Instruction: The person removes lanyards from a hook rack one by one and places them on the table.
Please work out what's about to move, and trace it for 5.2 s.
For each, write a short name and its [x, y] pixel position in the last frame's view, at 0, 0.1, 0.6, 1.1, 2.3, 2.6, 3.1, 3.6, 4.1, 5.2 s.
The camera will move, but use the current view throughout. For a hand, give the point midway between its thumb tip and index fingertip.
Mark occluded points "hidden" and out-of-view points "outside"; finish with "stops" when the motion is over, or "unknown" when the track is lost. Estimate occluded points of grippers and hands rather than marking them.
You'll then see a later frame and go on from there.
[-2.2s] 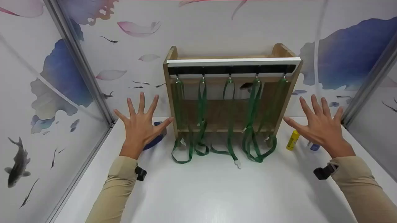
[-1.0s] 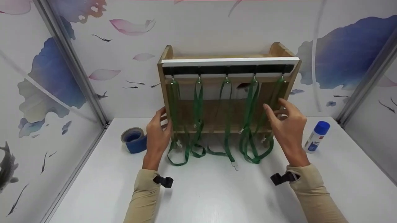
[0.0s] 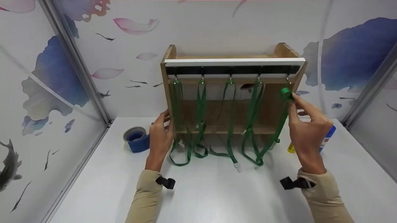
green lanyard: [280, 124] [280, 125] [274, 142] [278, 150] [271, 177] [271, 185] [273, 183] [290, 173] [291, 171] [288, 164]
right hand: [294, 99] [294, 103] [284, 117] [283, 126] [263, 161] [261, 164] [268, 172] [288, 166] [287, 169] [280, 152]

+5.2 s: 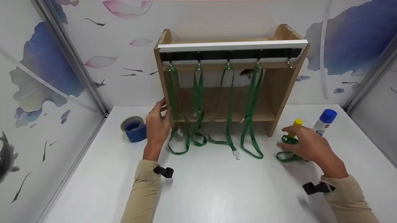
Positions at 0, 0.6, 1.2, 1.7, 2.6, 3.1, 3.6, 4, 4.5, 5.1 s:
green lanyard: [249, 113] [247, 112] [250, 111] [247, 122] [248, 136] [241, 155] [245, 163] [246, 163] [255, 145] [255, 145]
right hand: [280, 139] [249, 108] [257, 104] [262, 100] [258, 107] [240, 138] [243, 153] [247, 153] [261, 135] [262, 139]

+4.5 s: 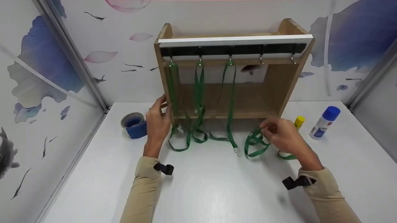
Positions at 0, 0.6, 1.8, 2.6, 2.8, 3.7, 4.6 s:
green lanyard: [256, 142] [257, 142] [250, 142] [249, 148] stops
green lanyard: [231, 109] [231, 109] [231, 109] [231, 109] [231, 109] [222, 104] [223, 108]
right hand: [263, 133] [264, 136] [253, 133] [246, 110] [231, 108] [220, 103] [227, 102]

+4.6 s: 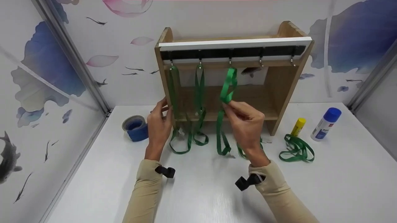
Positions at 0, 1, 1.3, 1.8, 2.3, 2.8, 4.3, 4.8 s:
green lanyard: [223, 110] [218, 149] [215, 154] [218, 148] stops
left hand: [174, 103] [175, 103] [175, 103] [174, 103] [174, 103] [175, 103] [174, 103] [187, 100]
right hand: [228, 105] [226, 130] [224, 135] [229, 131] [222, 138] [215, 163] [285, 101] [285, 103]

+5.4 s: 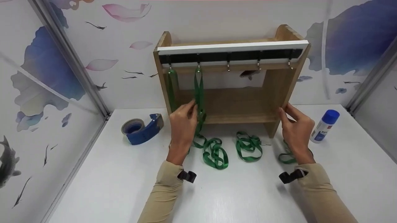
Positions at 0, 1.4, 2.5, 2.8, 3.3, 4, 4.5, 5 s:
green lanyard: [200, 110] [198, 104] [199, 124] [193, 123] [187, 123] [180, 129] [179, 133] [184, 152]
left hand: [199, 105] [200, 98] [199, 102] [193, 100] [185, 102] [179, 110] [178, 117] [194, 140]

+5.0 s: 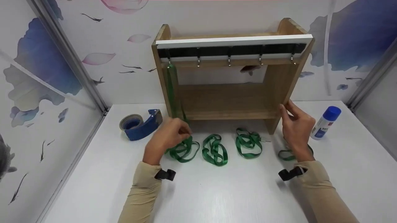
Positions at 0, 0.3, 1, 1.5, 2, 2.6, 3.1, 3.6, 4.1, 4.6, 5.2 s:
green lanyard: [183, 149] [190, 154] [187, 152] [185, 148] stops
green lanyard: [172, 99] [172, 99] [172, 99] [172, 99] [172, 99] [175, 101] [172, 112] [169, 114] [168, 113] [199, 119] [249, 165]
left hand: [194, 136] [202, 143] [198, 143] [197, 126] [176, 101] [183, 107] [169, 97] [163, 91] [165, 92] [198, 105] [250, 150]

